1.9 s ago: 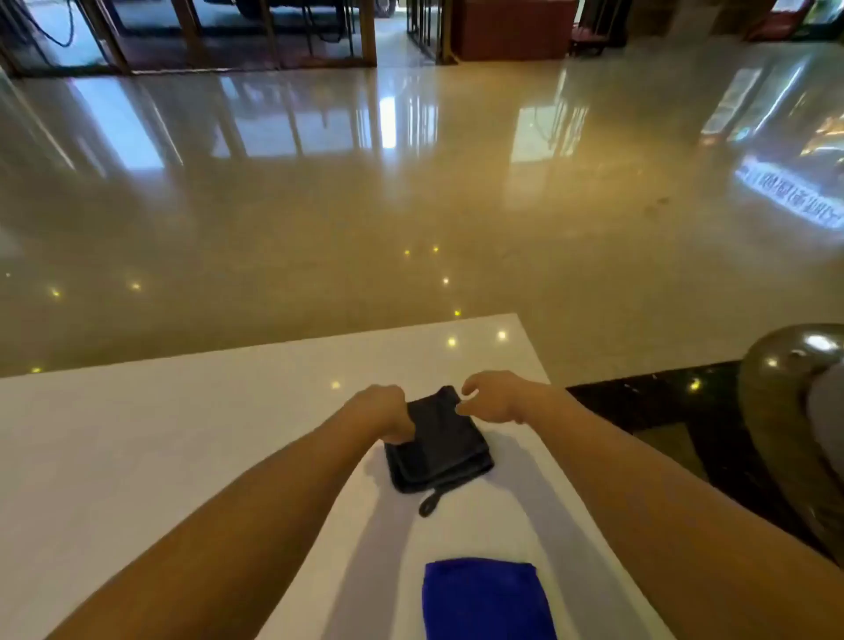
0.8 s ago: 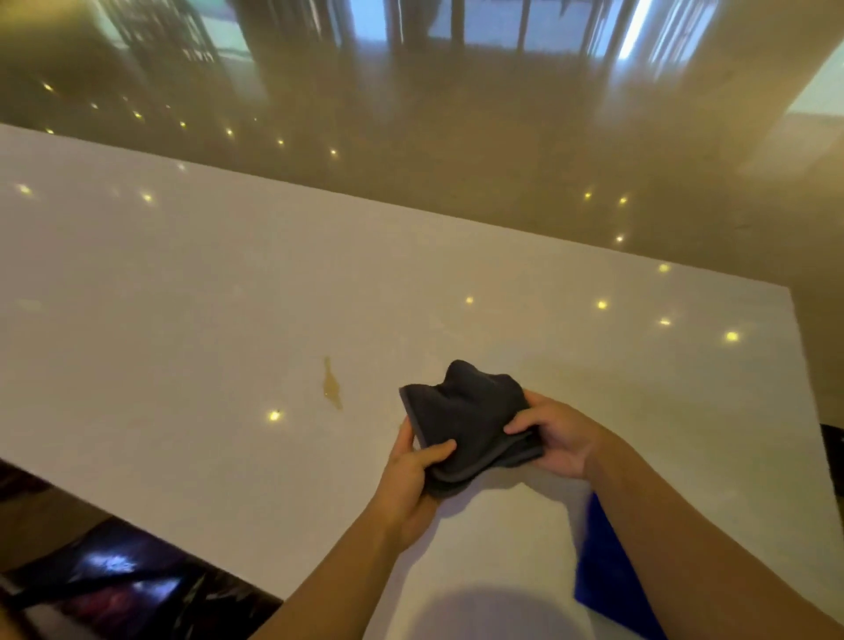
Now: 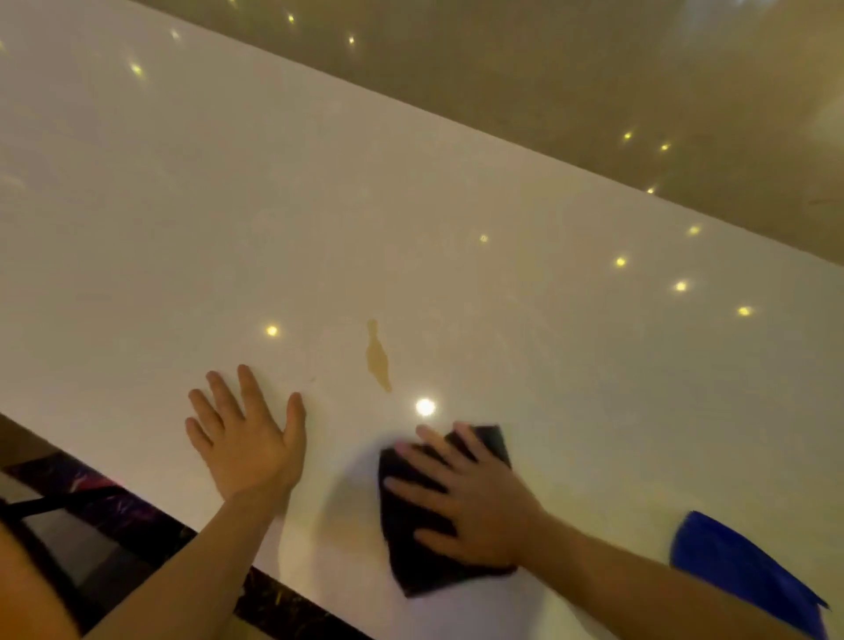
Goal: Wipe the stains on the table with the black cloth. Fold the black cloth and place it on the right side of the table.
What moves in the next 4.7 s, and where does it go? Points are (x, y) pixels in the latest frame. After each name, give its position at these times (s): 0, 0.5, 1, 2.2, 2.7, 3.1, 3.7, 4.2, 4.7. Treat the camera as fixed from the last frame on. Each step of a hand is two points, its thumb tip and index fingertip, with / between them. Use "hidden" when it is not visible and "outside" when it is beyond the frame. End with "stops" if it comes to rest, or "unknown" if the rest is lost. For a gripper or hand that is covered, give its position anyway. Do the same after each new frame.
black cloth: (444, 509) (404, 532) (441, 247) (485, 291) (527, 360) (464, 550) (496, 511) (749, 427) (735, 430)
blue cloth: (745, 577) (745, 577) (745, 577) (745, 577) (745, 577) (745, 577) (745, 577) (745, 577) (727, 615)
left hand: (291, 395)/(237, 370) (292, 395)/(239, 370) (295, 397)/(244, 372) (298, 397)/(245, 370) (298, 399)/(242, 371) (437, 408)/(408, 373) (497, 475)/(504, 470) (790, 383)/(767, 393) (735, 551)/(697, 519)
right hand: (420, 524)/(392, 475) (362, 548)/(354, 476) (390, 244)/(419, 207) (430, 287)/(450, 252) (472, 361)/(488, 319) (434, 615)/(415, 546) (565, 495)/(578, 496) outside (773, 582)/(806, 571)

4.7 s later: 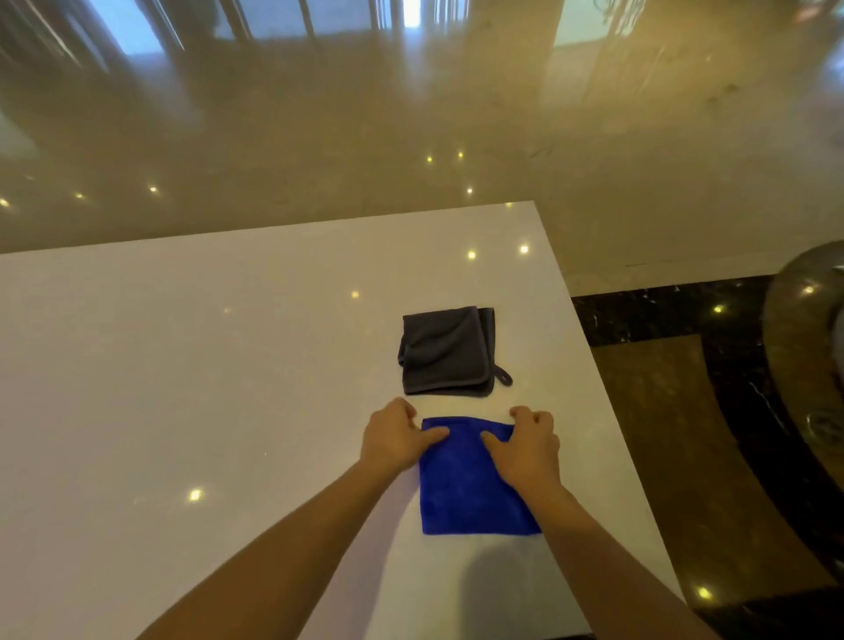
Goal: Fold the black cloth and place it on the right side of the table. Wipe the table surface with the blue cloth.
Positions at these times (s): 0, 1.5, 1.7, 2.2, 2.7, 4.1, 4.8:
blue cloth: (475, 475) (214, 363) (219, 512) (152, 344) (167, 427) (116, 610) outside
left hand: (447, 428)/(421, 422) (90, 512)/(38, 517) (85, 512)/(35, 515) (78, 511)/(39, 512) (80, 503)/(21, 514) outside (17, 591)/(17, 566)
right hand: (487, 432)/(513, 411) (184, 378)/(194, 342) (191, 579)/(156, 542) (122, 371)/(125, 339) (152, 478)/(128, 448) outside/(60, 614) outside/(81, 601)

